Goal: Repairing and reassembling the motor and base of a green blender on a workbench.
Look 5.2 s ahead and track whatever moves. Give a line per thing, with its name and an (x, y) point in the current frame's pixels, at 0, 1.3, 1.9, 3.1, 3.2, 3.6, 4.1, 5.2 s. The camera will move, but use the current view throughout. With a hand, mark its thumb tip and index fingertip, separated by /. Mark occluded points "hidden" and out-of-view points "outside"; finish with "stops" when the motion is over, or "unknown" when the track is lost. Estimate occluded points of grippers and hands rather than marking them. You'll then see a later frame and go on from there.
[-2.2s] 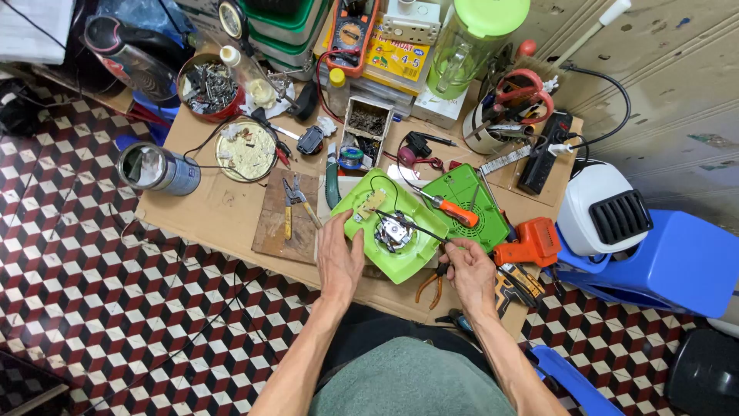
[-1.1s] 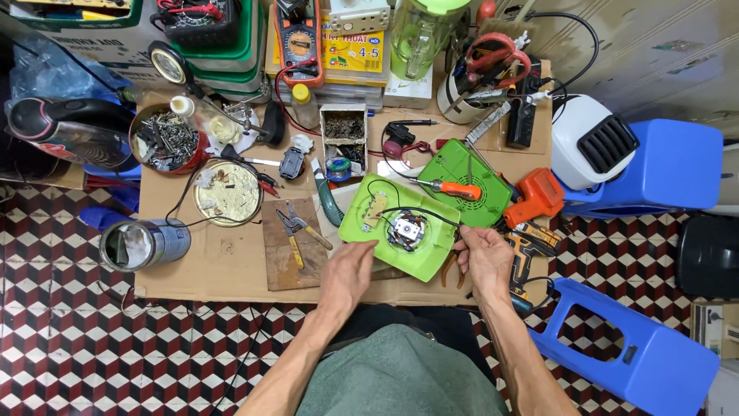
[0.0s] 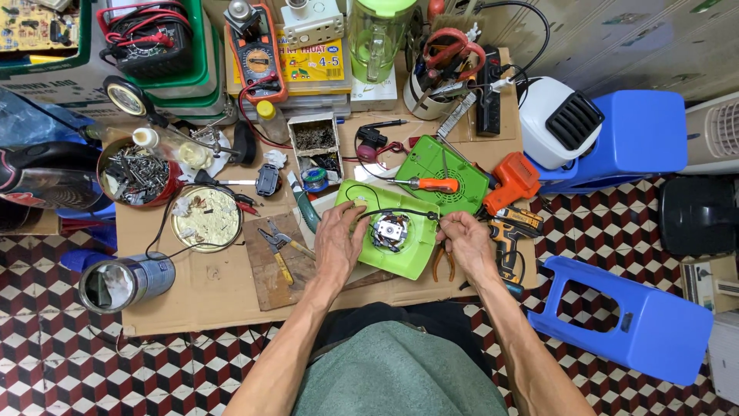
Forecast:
black power cord: (433, 216) (427, 217) (422, 213) (434, 219) (438, 208) (429, 201) (426, 196) (418, 216)
left hand: (367, 223)/(360, 208) (414, 217)/(418, 210) (427, 221)/(422, 207) (423, 215)/(417, 220) (414, 206)/(414, 211) (422, 196)/(426, 212) (421, 199)/(426, 213) (412, 224)/(412, 219)
right hand: (442, 223)/(440, 224) (435, 227)/(427, 212) (432, 229)/(425, 225) (447, 224)/(443, 209) (464, 209)/(465, 204) (438, 185)/(424, 196) (437, 180)/(427, 192) (424, 217)/(418, 212)

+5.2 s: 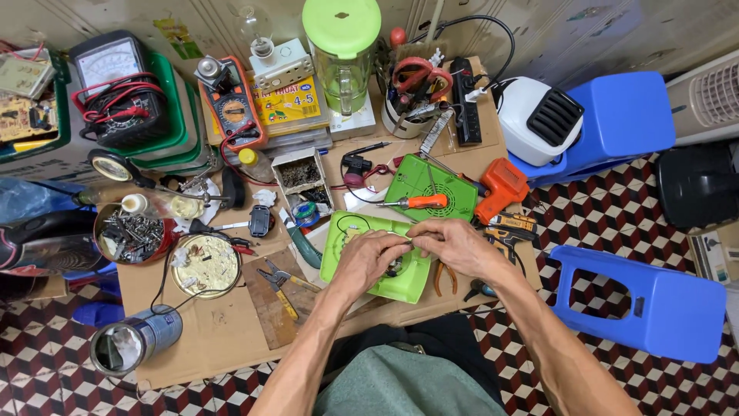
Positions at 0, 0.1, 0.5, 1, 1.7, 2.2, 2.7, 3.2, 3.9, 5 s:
black power cord: (410, 242) (413, 241) (413, 239) (402, 250) (392, 248) (429, 242) (433, 232) (422, 241) (421, 245) (425, 247)
left hand: (406, 251)/(405, 245) (404, 250)/(402, 244) (393, 252)/(398, 251) (391, 242)/(398, 239) (379, 236)/(383, 235) (404, 236)/(408, 239) (405, 248)/(410, 239) (410, 245)/(418, 244) (408, 240)/(412, 240) (420, 250)/(419, 249)
right hand: (416, 242)/(410, 236) (416, 250)/(409, 243) (418, 249)/(418, 236) (410, 256)/(410, 258) (407, 263)/(411, 265) (439, 255)/(432, 250) (447, 244)/(445, 243) (440, 250)/(439, 250) (437, 255)/(437, 248) (437, 251)/(434, 252)

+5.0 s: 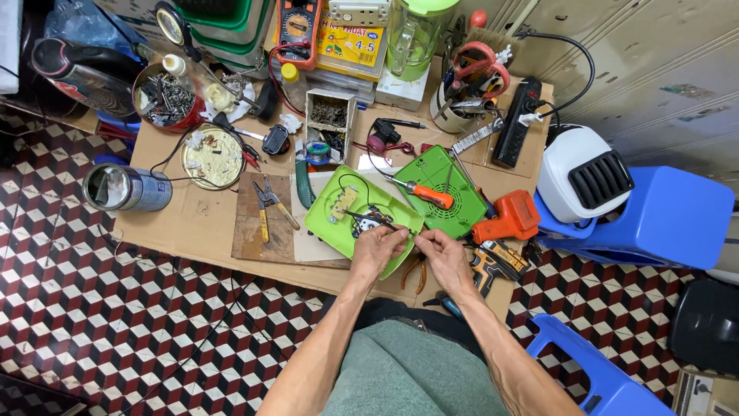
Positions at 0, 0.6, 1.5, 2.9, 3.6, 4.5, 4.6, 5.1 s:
light green blender base with motor: (364, 221) (356, 219) (352, 211) (358, 207) (363, 207) (347, 208) (338, 207) (326, 212)
black power cord: (410, 233) (409, 224) (406, 217) (400, 217) (400, 220) (396, 219) (396, 219) (365, 194)
left hand: (404, 233)/(405, 233) (400, 222)/(401, 226) (394, 217)/(397, 221) (390, 212)/(391, 218) (393, 214)/(392, 217) (303, 205)/(309, 201) (294, 194)/(297, 187) (319, 220)/(316, 198)
right hand: (419, 241)/(416, 242) (416, 230)/(414, 231) (411, 219)/(409, 215) (417, 217)/(408, 220) (411, 219)/(411, 216) (399, 234)/(400, 229) (399, 243)/(402, 242) (354, 194)/(360, 191)

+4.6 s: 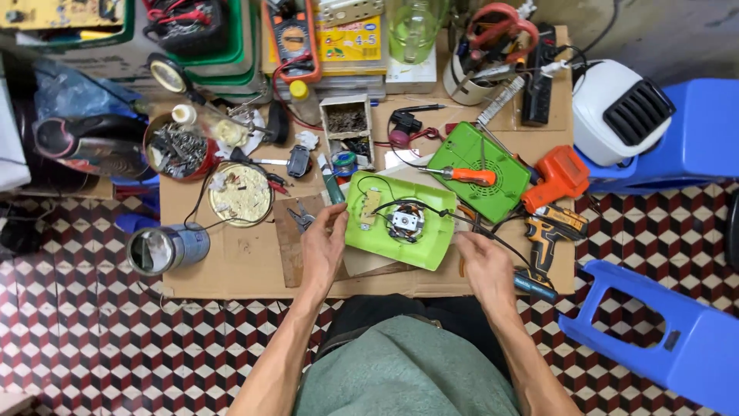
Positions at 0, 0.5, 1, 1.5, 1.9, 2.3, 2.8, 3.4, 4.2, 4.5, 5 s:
black power cord: (445, 213) (411, 196) (412, 192) (413, 197) (414, 201) (411, 208) (410, 243) (410, 240) (449, 224) stops
left hand: (344, 215)/(344, 205) (372, 233)/(364, 212) (371, 230)/(363, 215) (370, 227)/(366, 221) (368, 224)/(366, 218) (368, 226)/(365, 217) (368, 226)/(367, 218) (370, 225)/(365, 214) (368, 221)/(366, 216) (370, 218)/(367, 218) (454, 232)/(450, 214)
right hand: (461, 240)/(461, 236) (406, 201)/(409, 195) (407, 197)/(414, 193) (409, 202)/(412, 195) (411, 207)/(409, 200) (411, 217)/(406, 209) (415, 249)/(409, 246) (410, 244)/(409, 238) (473, 203)/(471, 198) (476, 224)/(476, 222) (464, 229)/(461, 231)

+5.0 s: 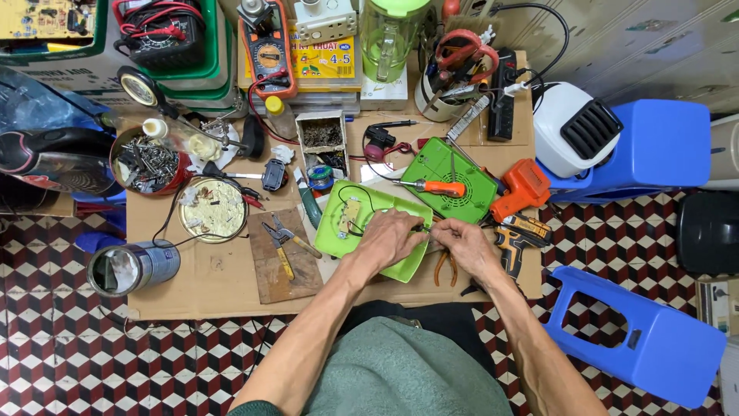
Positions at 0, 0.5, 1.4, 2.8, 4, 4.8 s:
black power cord: (425, 228) (419, 226) (423, 257) (437, 230) (433, 226) (440, 218)
left hand: (425, 236)/(420, 220) (421, 233)/(414, 223) (344, 241)/(347, 218) (357, 216)/(355, 209) (364, 243)/(362, 224) (355, 228)/(354, 226)
right hand: (434, 234)/(431, 235) (432, 233)/(428, 236) (435, 270)/(437, 284) (460, 249)/(459, 234) (445, 242)/(445, 232) (453, 225)/(461, 231)

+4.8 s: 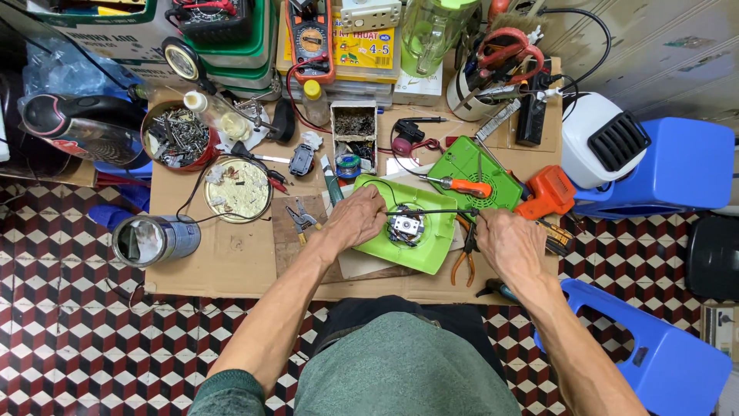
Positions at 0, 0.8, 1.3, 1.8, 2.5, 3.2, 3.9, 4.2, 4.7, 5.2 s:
black power cord: (468, 211) (457, 229) (459, 227) (463, 233) (458, 228) (455, 218) (450, 214) stops
left hand: (380, 215)/(378, 213) (391, 230)/(387, 232) (374, 224)/(370, 220) (377, 227)/(371, 204) (387, 214)/(383, 206) (387, 204)/(380, 198) (438, 216)/(443, 197) (441, 218)/(445, 207) stops
right hand: (481, 219)/(488, 226) (473, 228)/(468, 237) (473, 229)/(474, 243) (475, 233)/(474, 243) (468, 226)/(469, 242) (466, 217)/(467, 226) (461, 214)/(460, 220) (453, 214)/(454, 219) stops

